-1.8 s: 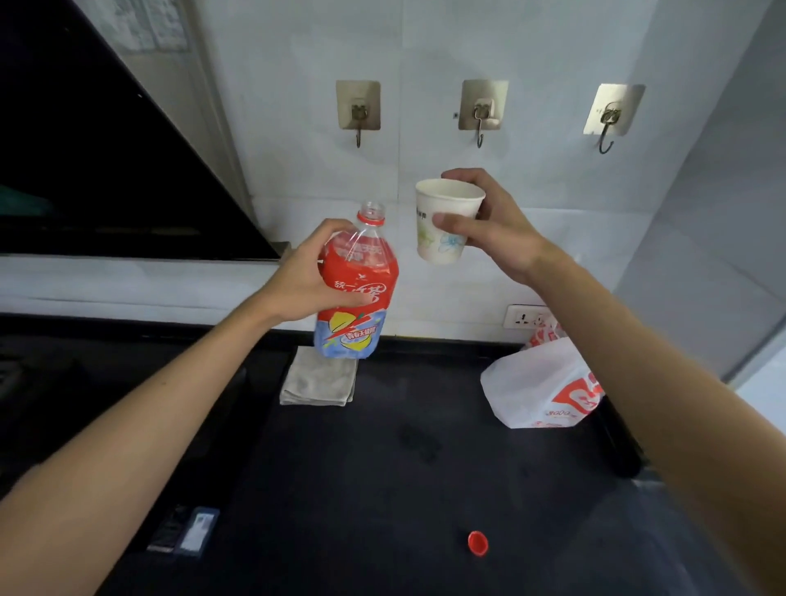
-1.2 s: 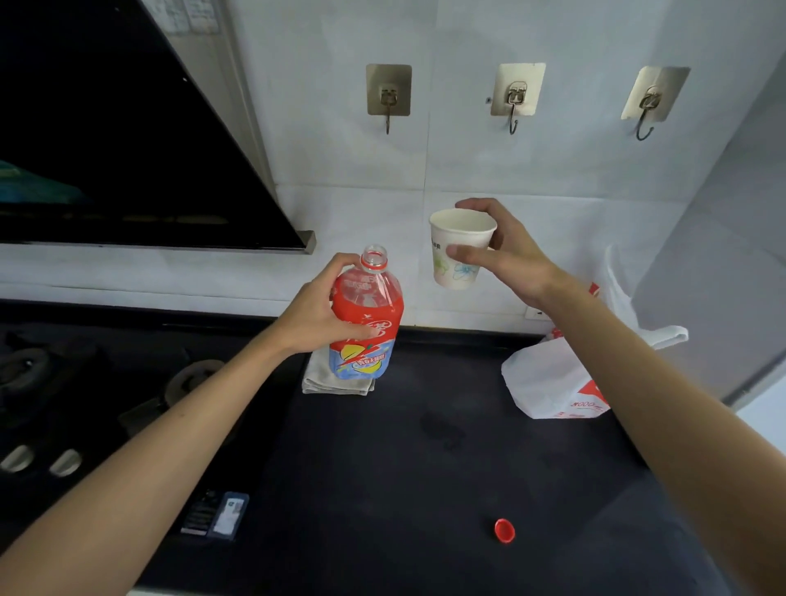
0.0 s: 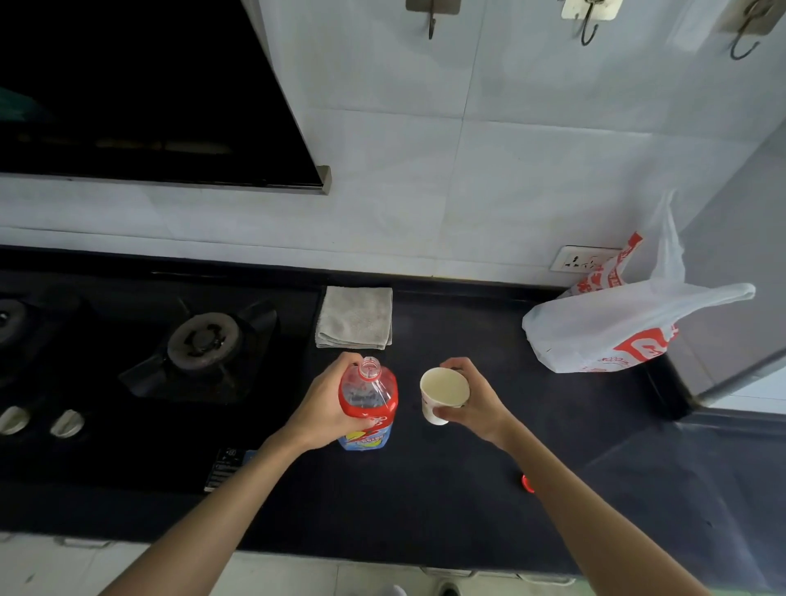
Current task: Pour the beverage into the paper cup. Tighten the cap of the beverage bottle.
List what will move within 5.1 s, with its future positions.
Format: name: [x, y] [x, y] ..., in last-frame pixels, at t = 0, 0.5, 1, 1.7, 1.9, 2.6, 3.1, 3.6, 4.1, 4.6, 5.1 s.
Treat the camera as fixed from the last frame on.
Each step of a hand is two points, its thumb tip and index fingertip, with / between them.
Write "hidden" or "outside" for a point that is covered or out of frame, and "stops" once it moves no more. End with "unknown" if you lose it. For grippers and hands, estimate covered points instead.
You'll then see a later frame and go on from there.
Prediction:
iced tea bottle with red and blue label: [367, 406] [367, 409] [369, 413] [380, 427] [382, 430] [384, 433] stops
white paper cup: [442, 394] [436, 410] [440, 424] stops
red bottle cap: [528, 483] [528, 483] [528, 483] [528, 483] [531, 483] [447, 380] [387, 397] [383, 408] stops
left hand: [383, 422]/[371, 367] [377, 426]/[365, 370] [378, 432]/[365, 372] [388, 450]/[376, 386] [389, 454]/[377, 390] stops
right hand: [436, 415]/[443, 371] [426, 433]/[435, 388] [431, 451]/[440, 402] [512, 482]/[518, 433] [512, 493]/[522, 458] [440, 386]/[445, 378] [383, 406]/[378, 392] [381, 418]/[366, 405] [352, 399]/[374, 375] [377, 412]/[374, 388] [379, 422]/[357, 393]

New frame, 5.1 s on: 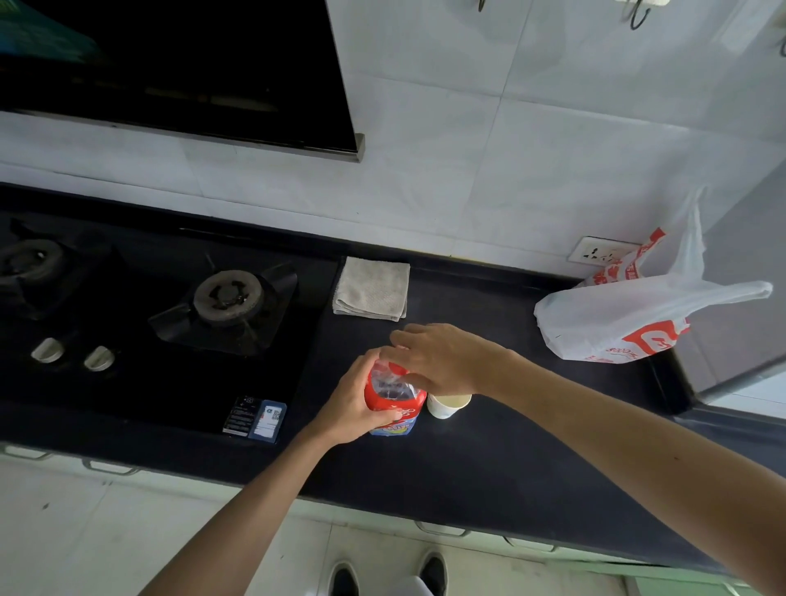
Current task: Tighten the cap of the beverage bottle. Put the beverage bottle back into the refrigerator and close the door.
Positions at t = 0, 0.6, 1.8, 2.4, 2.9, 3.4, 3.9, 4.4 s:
iced tea bottle with red and blue label: [395, 396] [395, 398] [370, 385] [288, 244] [160, 313] hidden hidden hidden
red bottle cap: [398, 366] [396, 362] [374, 341] [273, 110] outside hidden hidden hidden
left hand: [403, 413]/[390, 356] [402, 415]/[394, 358] [361, 426]/[354, 354] [205, 272]/[274, 283] [25, 360]/[145, 347] unknown
right hand: [395, 378]/[376, 350] [376, 349]/[419, 359] [365, 403]/[372, 341] [296, 236]/[293, 143] [145, 293]/[95, 138] unknown

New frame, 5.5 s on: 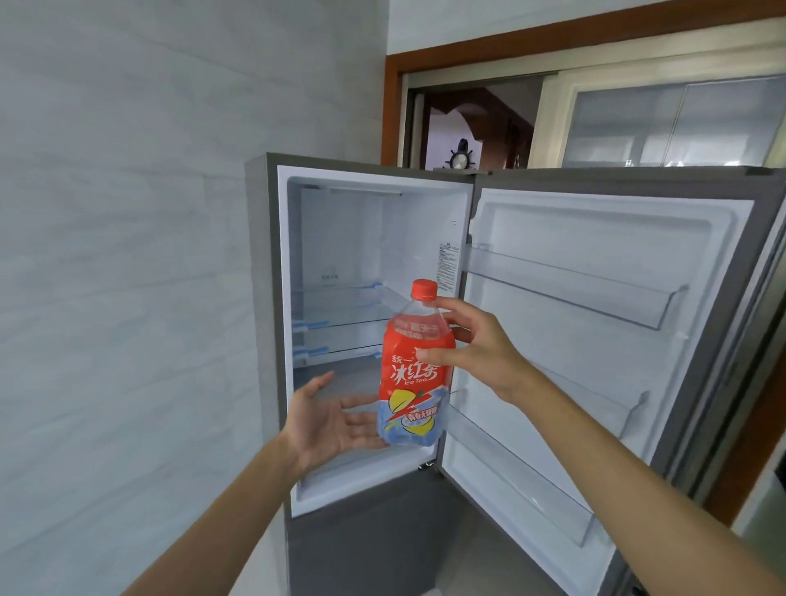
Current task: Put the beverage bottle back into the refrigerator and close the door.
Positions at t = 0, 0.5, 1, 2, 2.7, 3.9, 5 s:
iced tea bottle with red and blue label: [415, 371] [394, 324] [378, 279] [350, 266] [349, 272] stops
red bottle cap: [424, 290] [396, 266] [377, 233] [350, 230] [349, 238] stops
left hand: [343, 372]/[382, 401] [340, 336]/[372, 361] [333, 300]/[357, 317] [321, 283]/[329, 286] [322, 282]/[332, 287] [354, 324]/[345, 312] [363, 392]/[342, 378]
right hand: [417, 351]/[424, 302] [395, 312]/[399, 278] [379, 270]/[382, 244] [350, 259]/[349, 241] [348, 264]/[347, 250] [377, 327]/[384, 308] [411, 385]/[413, 352]

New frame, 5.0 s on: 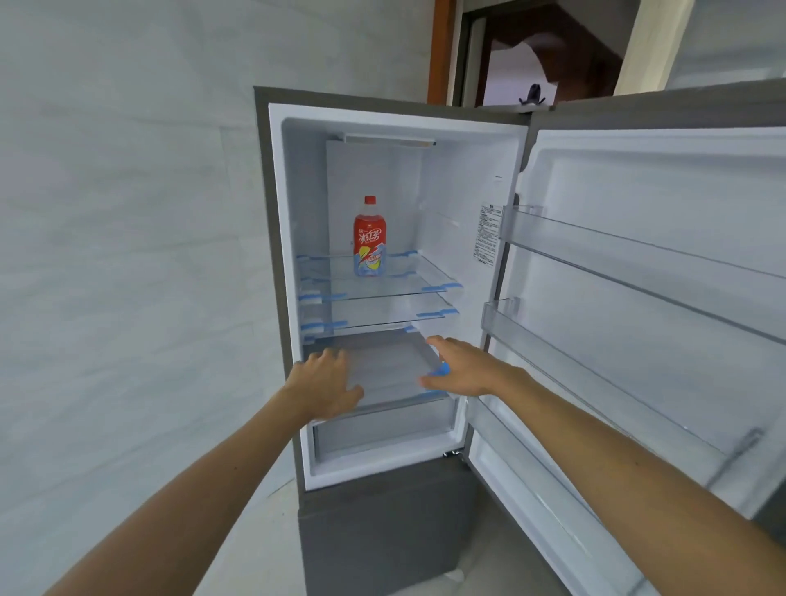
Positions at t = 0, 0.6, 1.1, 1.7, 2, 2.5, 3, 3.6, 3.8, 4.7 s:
gray refrigerator door: [645, 338] [645, 338] [645, 338] [645, 338] [645, 338] [645, 338] [629, 343] [610, 384] [576, 386] [426, 342]
left hand: [359, 385]/[339, 365] [326, 429]/[306, 400] [321, 504]/[311, 457] [611, 562]/[578, 488] [756, 560]/[703, 488] outside outside [761, 479]/[732, 367] [662, 460]/[618, 351] [373, 361]/[325, 293]
right hand: [418, 381]/[428, 339] [393, 434]/[409, 379] [399, 519]/[419, 448] outside/[725, 515] outside outside outside outside [752, 347]/[758, 255] [375, 249]/[402, 167]

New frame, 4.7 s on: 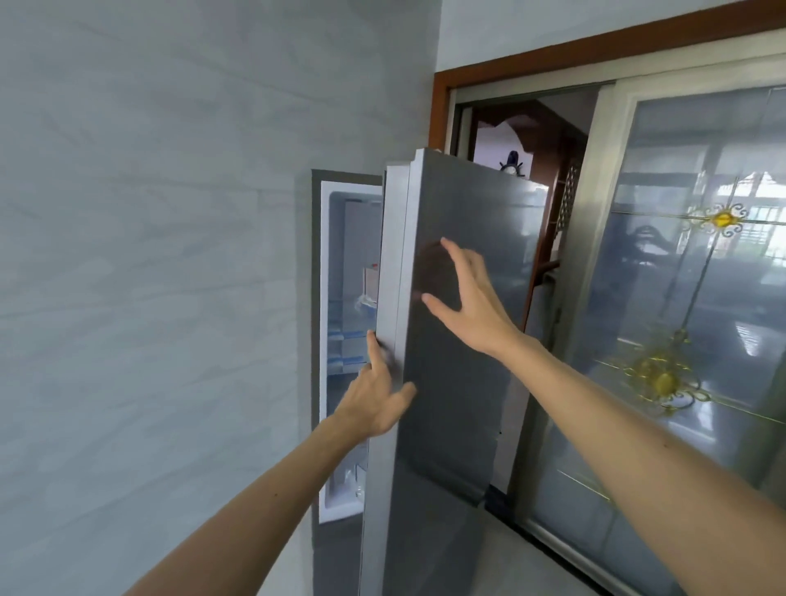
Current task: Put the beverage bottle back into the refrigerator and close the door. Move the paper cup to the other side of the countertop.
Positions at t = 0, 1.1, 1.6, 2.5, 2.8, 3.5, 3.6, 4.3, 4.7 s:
gray refrigerator door: [448, 369] [434, 311] [427, 307] [431, 309] [435, 313] [419, 327] stops
left hand: [417, 379]/[377, 326] [354, 329]/[321, 294] [343, 317]/[315, 288] [341, 314]/[313, 287] [338, 336]/[311, 308] [339, 405]/[308, 386] [342, 407]/[307, 385] outside/[565, 517] outside
right hand: [423, 293]/[443, 237] [350, 246]/[357, 209] [339, 244]/[344, 208] [338, 241]/[344, 208] [339, 243]/[344, 210] [412, 321]/[425, 288] [427, 337]/[443, 304] outside unknown

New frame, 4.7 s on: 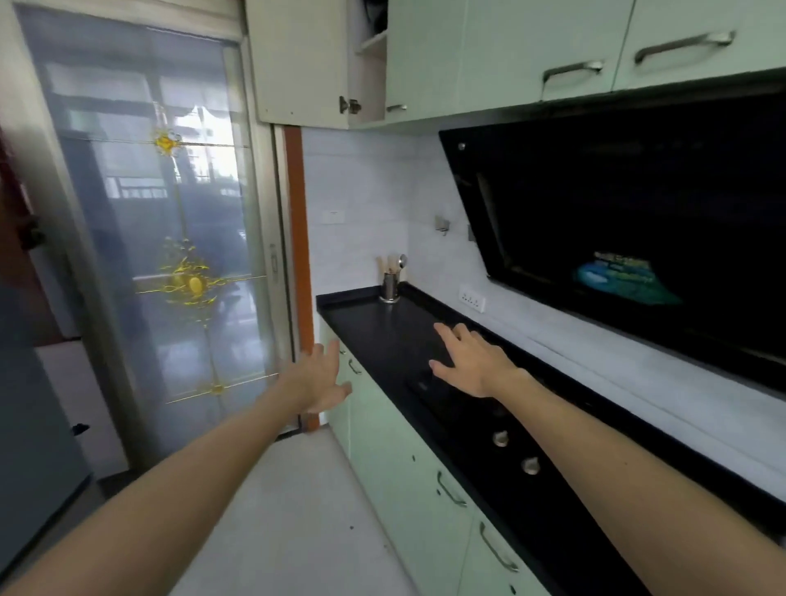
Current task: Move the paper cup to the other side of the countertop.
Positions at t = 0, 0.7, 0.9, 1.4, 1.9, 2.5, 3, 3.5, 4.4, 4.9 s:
white paper cup: hidden hidden outside outside outside outside outside outside outside [693, 436]
left hand: [351, 383]/[333, 336] [542, 374]/[537, 334] [597, 398]/[596, 358] outside outside outside outside outside [779, 474]/outside [636, 404]/[660, 431]
right hand: [429, 359]/[438, 319] [637, 388]/[658, 359] [725, 423]/[755, 395] outside outside outside outside outside outside [675, 439]/[711, 409]

